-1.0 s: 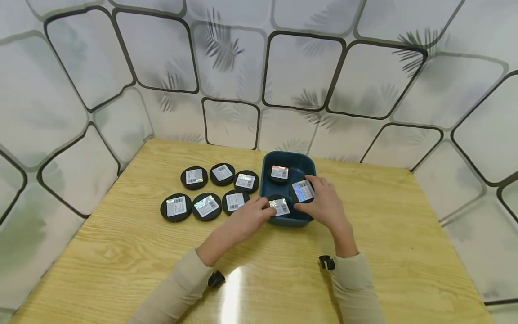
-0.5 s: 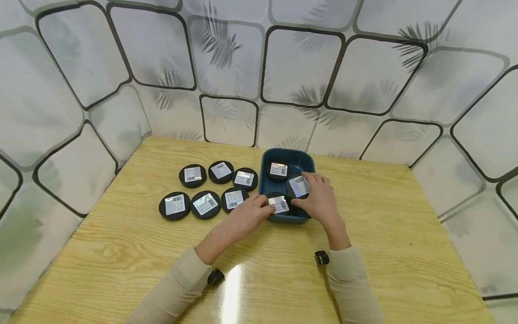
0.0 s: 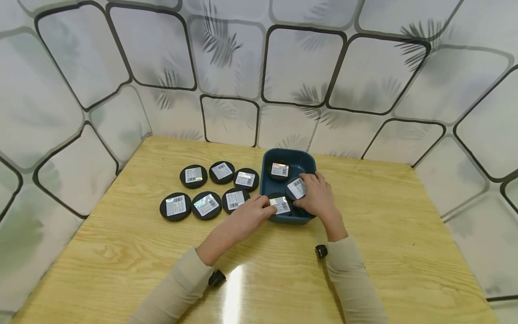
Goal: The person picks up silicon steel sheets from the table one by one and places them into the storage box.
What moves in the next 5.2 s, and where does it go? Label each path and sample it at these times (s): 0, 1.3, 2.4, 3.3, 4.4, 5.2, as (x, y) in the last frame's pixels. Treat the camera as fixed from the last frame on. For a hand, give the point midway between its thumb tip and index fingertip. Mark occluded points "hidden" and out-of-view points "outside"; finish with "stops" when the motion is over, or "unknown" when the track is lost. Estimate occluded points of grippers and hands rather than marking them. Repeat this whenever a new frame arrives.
right hand: (297, 189) (303, 190) (311, 199) stops

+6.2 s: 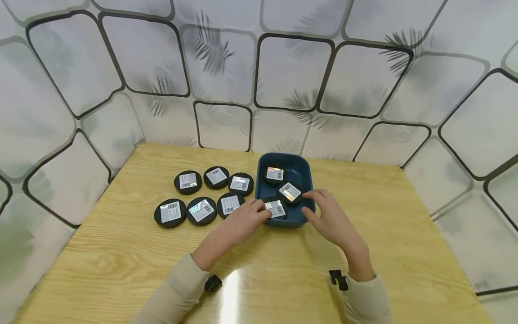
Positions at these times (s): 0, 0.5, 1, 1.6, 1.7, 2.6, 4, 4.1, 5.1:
left hand: (267, 218) (267, 218) (268, 217) (268, 217) (267, 217) (268, 218) (193, 198) (193, 200) (184, 204)
right hand: (302, 204) (305, 203) (311, 200) (310, 200) (307, 202) (297, 224) stops

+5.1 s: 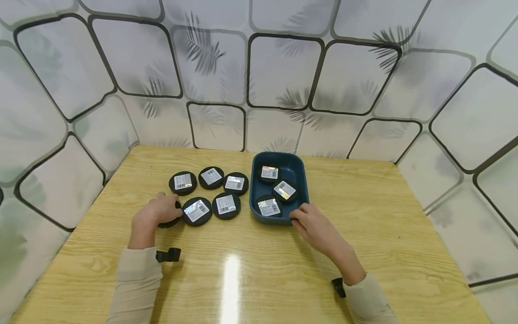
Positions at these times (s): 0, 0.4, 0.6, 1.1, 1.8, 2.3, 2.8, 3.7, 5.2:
black round disc with white label: (168, 213) (165, 211) (165, 211) (164, 210) (167, 193) (193, 181) (238, 186) (270, 198) (269, 204)
left hand: (179, 205) (175, 205) (175, 208) (173, 209) (175, 191) (199, 179) (244, 184) (276, 197) (276, 201)

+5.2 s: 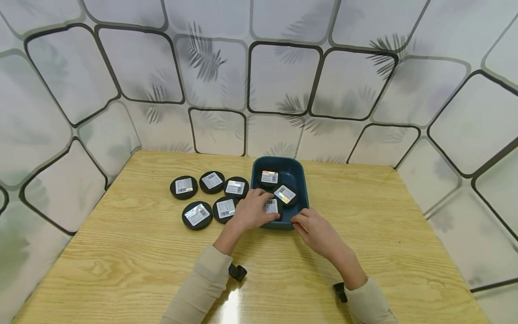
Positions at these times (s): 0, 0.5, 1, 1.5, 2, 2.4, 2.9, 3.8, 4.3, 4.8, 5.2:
left hand: (276, 205) (275, 204) (267, 194) (249, 187) (234, 186) (210, 187) (201, 192) (205, 203) (208, 213) (210, 216) (212, 218)

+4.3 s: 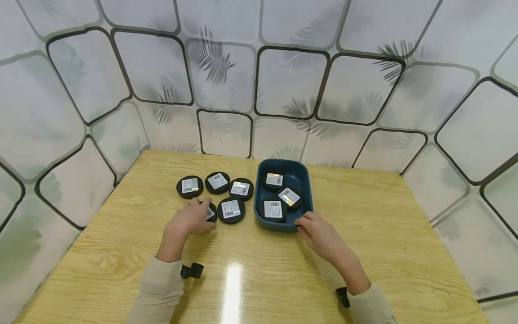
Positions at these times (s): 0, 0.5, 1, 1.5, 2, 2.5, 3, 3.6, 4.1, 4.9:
black round disc with white label: (231, 210) (231, 210) (231, 210) (231, 210) (231, 210) (232, 210) (232, 209) (231, 201) (237, 192) (260, 187)
left hand: (213, 212) (215, 215) (217, 218) (226, 219) (234, 209) (238, 206) (238, 204) (236, 195) (242, 188) (265, 183)

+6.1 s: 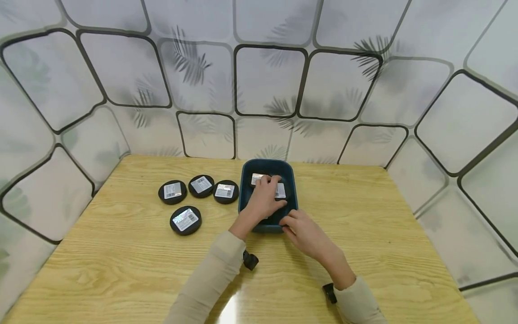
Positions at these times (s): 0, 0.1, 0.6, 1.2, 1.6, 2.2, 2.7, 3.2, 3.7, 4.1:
left hand: (283, 189) (283, 190) (282, 191) (269, 191) (249, 196) (208, 203) (192, 218) stops

